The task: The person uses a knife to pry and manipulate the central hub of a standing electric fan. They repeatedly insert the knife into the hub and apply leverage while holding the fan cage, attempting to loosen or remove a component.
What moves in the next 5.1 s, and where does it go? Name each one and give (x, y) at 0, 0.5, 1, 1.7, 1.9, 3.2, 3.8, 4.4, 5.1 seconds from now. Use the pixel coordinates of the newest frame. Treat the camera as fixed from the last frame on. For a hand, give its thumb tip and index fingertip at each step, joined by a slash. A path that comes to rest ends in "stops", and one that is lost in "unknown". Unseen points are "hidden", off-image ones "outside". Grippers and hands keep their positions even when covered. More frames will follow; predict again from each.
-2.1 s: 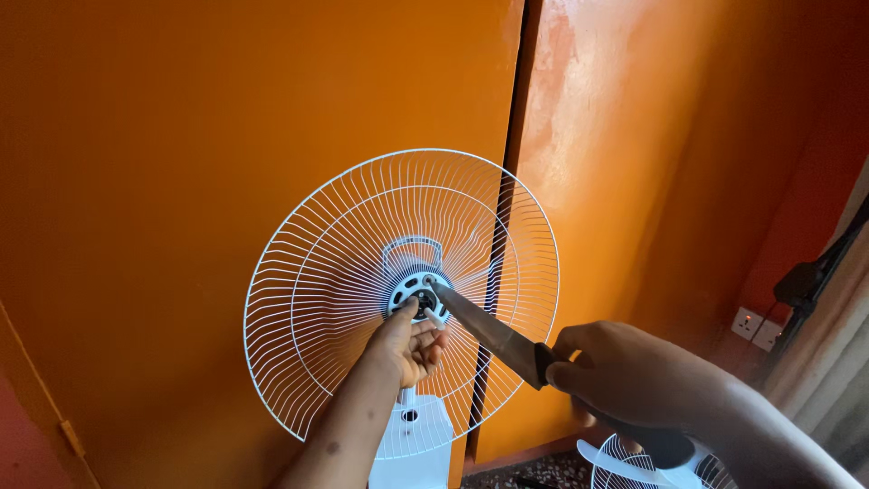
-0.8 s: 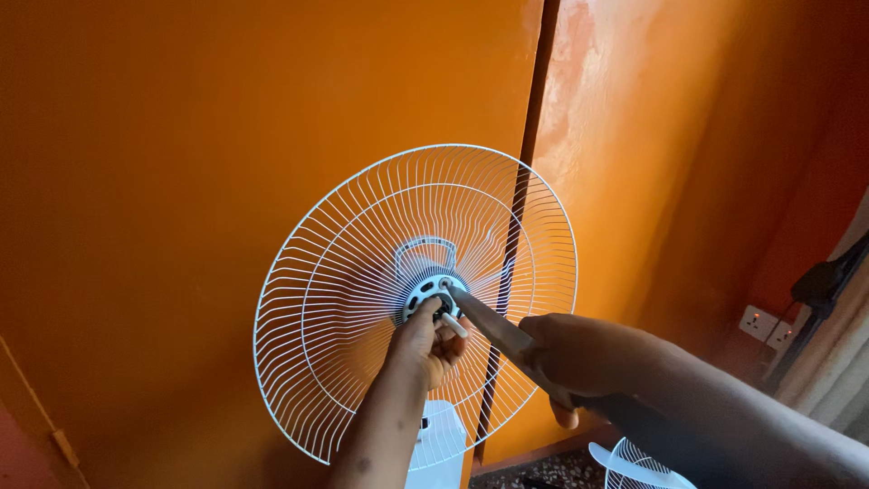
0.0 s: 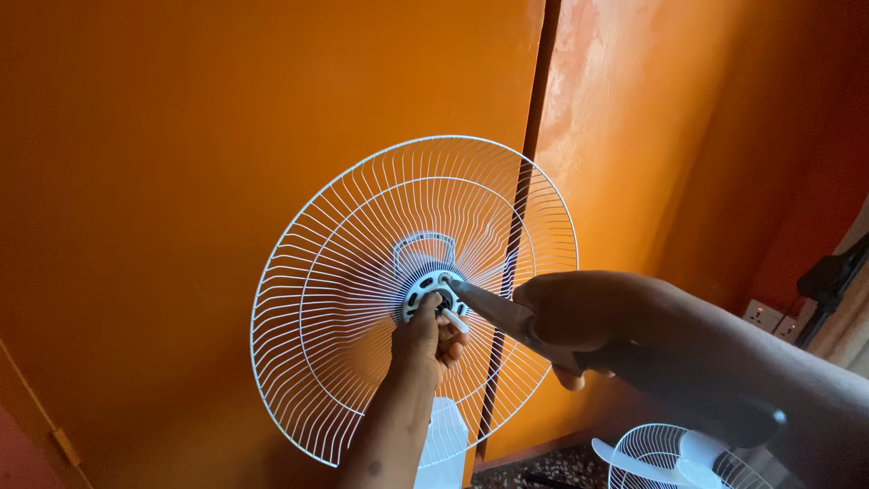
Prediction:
black-handled kitchen knife: (568, 348) (562, 343) (548, 337) (540, 342) (541, 341) (573, 328) (578, 350) (573, 355) (599, 316)
left hand: (436, 293)/(456, 314) (435, 294)/(451, 316) (433, 293)/(449, 316) (437, 289)/(470, 325) (461, 280)/(494, 314) (470, 286)/(485, 285) (442, 301)/(430, 319) (426, 287)/(450, 298) (445, 301)/(454, 308)
right hand: (531, 329)/(531, 340) (526, 327)/(529, 334) (544, 343)/(536, 327) (533, 347)/(507, 307) (527, 347)/(505, 309) (614, 392)/(583, 331) (601, 398)/(590, 351) (591, 399)/(570, 381) (622, 354)/(609, 347)

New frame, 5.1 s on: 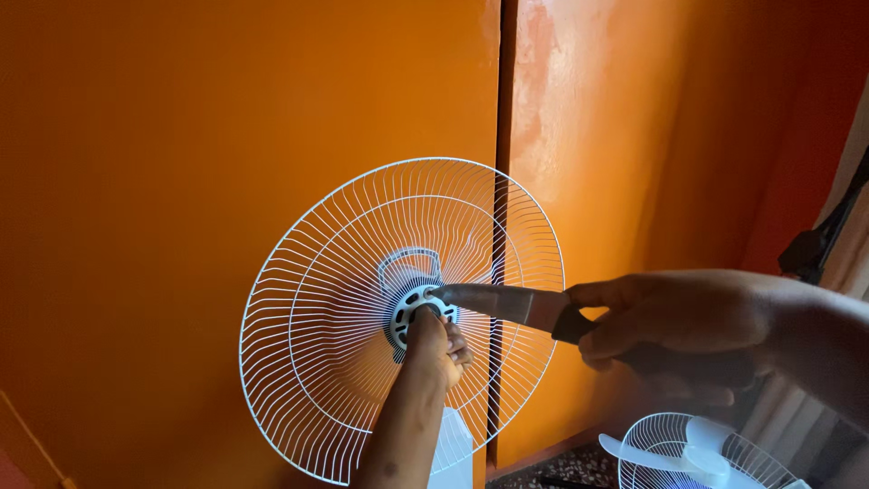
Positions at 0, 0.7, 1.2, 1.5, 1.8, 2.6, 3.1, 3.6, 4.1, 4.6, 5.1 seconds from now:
black-handled kitchen knife: (565, 316) (555, 303) (543, 335) (537, 339) (530, 336) (530, 353) (548, 365) (551, 372) (554, 357) (553, 334) (547, 322)
left hand: (432, 316)/(441, 323) (432, 317)/(441, 327) (431, 316)/(443, 327) (423, 311)/(446, 328) (422, 313)/(441, 327) (431, 321)/(438, 326) (416, 306)/(437, 320) (415, 309)/(432, 322) (435, 312)/(446, 325) (436, 320)/(451, 324) (435, 320)/(449, 334)
right hand: (588, 351)/(578, 345) (593, 336)/(559, 309) (592, 368)/(518, 320) (608, 385)/(517, 320) (597, 367)/(505, 317) (557, 399)/(528, 364) (586, 404)/(570, 379) (552, 403)/(534, 375) (542, 377)/(505, 353) (573, 353)/(544, 348) (575, 338)/(552, 344)

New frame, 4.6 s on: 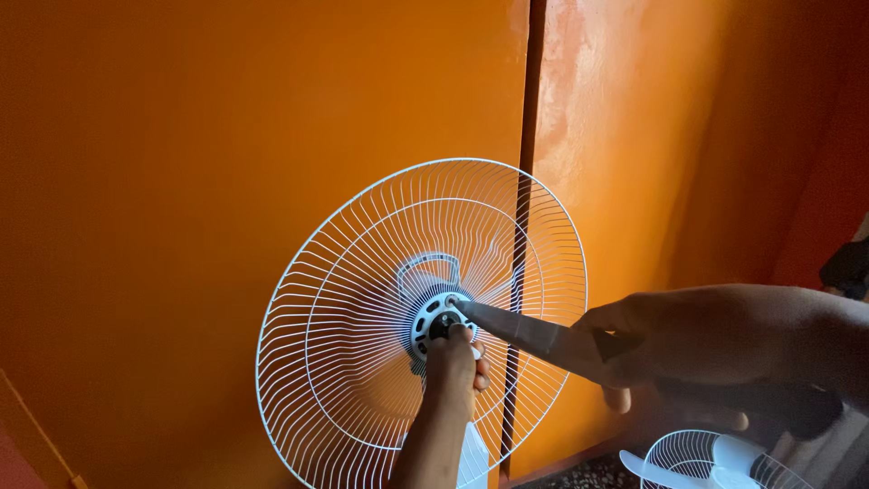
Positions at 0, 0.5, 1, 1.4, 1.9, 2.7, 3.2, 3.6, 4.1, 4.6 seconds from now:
black-handled kitchen knife: (592, 355) (587, 342) (585, 341) (576, 339) (575, 335) (596, 367) (602, 336) stops
left hand: (458, 329)/(473, 333) (457, 329)/(472, 344) (457, 328)/(473, 345) (456, 329)/(469, 346) (452, 330)/(468, 343) (458, 330)/(474, 360) (463, 333)/(447, 375) (461, 338)/(443, 369) (460, 337)/(443, 371) (461, 338)/(436, 349)
right hand: (616, 377)/(582, 369) (619, 361)/(591, 365) (605, 361)/(579, 362) (612, 356)/(569, 336) (645, 378)/(559, 319) (616, 380)/(585, 355) (637, 365)/(595, 325) stops

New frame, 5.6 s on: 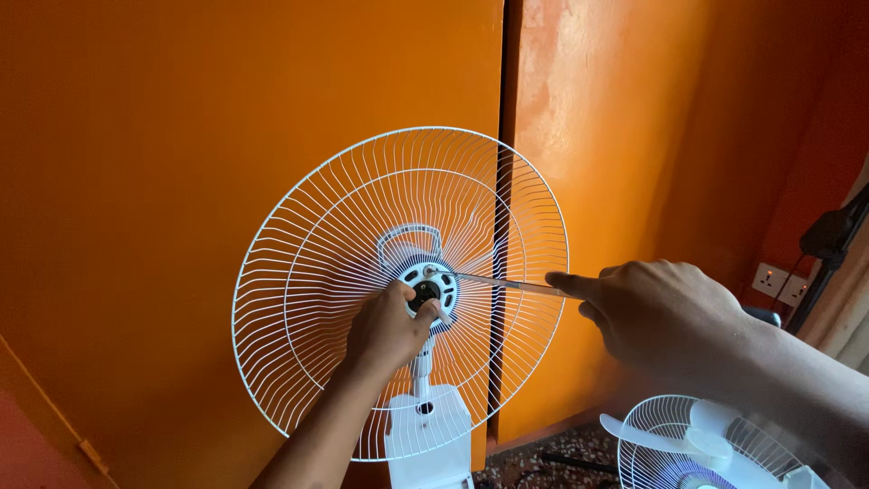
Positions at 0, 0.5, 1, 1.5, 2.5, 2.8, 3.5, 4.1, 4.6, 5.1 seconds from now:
black-handled kitchen knife: (573, 293) (566, 292) (573, 293) (559, 290) (548, 320) (544, 324) (542, 340) (542, 325) (532, 329) (541, 329)
left hand: (439, 305)/(407, 302) (434, 292)/(410, 287) (436, 167)/(423, 105) (396, 179)/(384, 106) (396, 183)/(384, 110) (394, 181)/(381, 110) (400, 190)/(380, 125) (414, 259)/(402, 266) (425, 281)/(427, 301) (409, 276)/(431, 296)
right hand: (581, 320)/(553, 280) (573, 311)/(540, 272) (599, 320)/(557, 281) (577, 317)/(572, 292) (557, 352)/(554, 326) (567, 353)/(573, 362) (537, 362)/(527, 361) (536, 338)/(553, 336) (529, 358)/(515, 347) (531, 359)/(528, 352)

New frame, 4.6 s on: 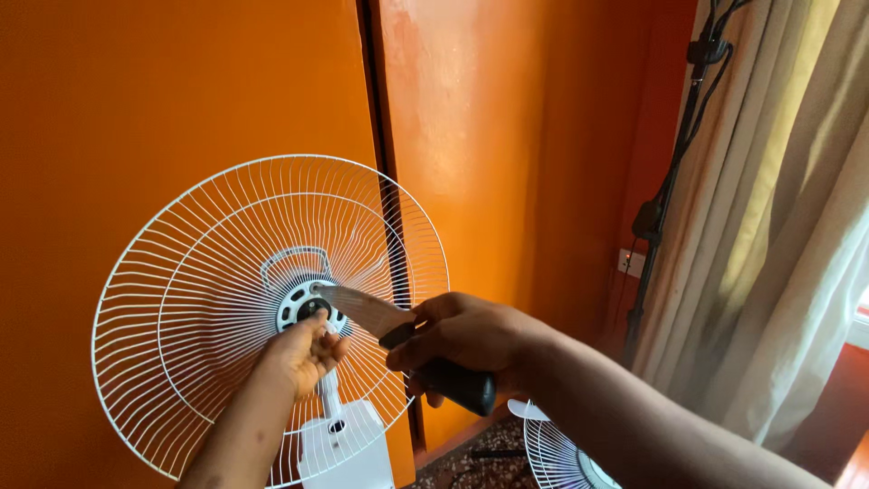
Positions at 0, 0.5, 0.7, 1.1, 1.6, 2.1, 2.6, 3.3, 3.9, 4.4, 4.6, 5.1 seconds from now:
black-handled kitchen knife: (398, 333) (404, 331) (404, 329) (399, 327) (400, 321) (401, 317) (401, 314) (403, 315) (388, 324) (404, 315) (403, 328) (417, 318)
left hand: (323, 308)/(328, 327) (306, 306)/(331, 322) (304, 307)/(330, 321) (310, 307)/(329, 324) (312, 308)/(333, 324) (311, 302)/(337, 314) (312, 303)/(335, 318) (318, 306)/(336, 320) stops
right hand: (393, 358)/(389, 352) (395, 359)/(397, 354) (398, 359)/(393, 351) (389, 353)/(387, 347) (388, 346)/(386, 335) (388, 341)/(385, 336) (386, 335)/(373, 322) (389, 340)/(373, 318) (393, 353)/(364, 314) (386, 312)/(387, 341) (388, 315)/(385, 353) (407, 314)/(409, 344)

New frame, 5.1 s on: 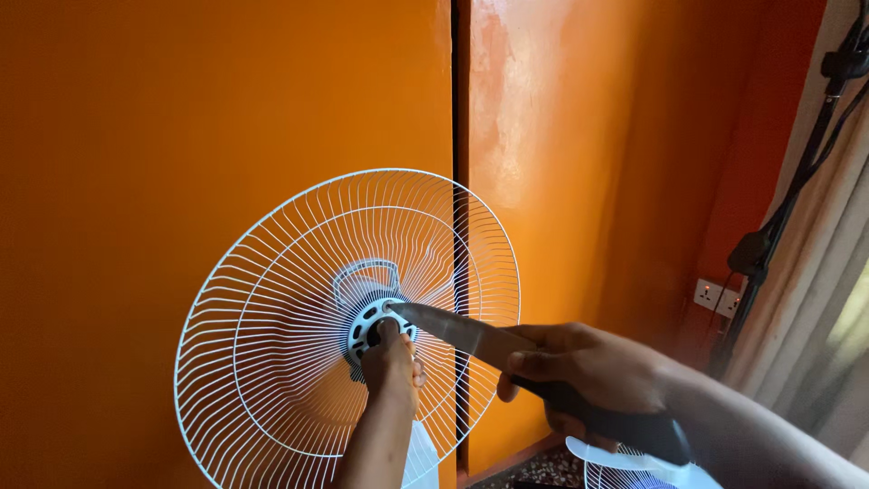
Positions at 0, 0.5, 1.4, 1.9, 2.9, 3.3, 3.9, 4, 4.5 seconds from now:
black-handled kitchen knife: (523, 361) (529, 331) (517, 354) (506, 396) (330, 172) (313, 206) (338, 230) stops
standing fan head with white wire cage: (375, 331) (373, 333) (372, 332) (370, 337) (358, 344) (372, 339) (365, 338) stops
left hand: (387, 321)/(406, 343) (390, 323)/(403, 340) (387, 321)/(400, 338) (371, 322)/(423, 355) (371, 183)/(336, 195) (357, 204)/(339, 197) (361, 216)/(352, 178) (366, 217)/(358, 174) (363, 221)/(352, 166)
right hand: (513, 356)/(511, 390) (503, 328)/(482, 335) (503, 371)/(468, 361) (509, 431)/(491, 379) (402, 340)/(406, 334) (396, 325)/(400, 322) (384, 320)/(396, 316) (384, 324)/(395, 319) (389, 327)/(395, 321)

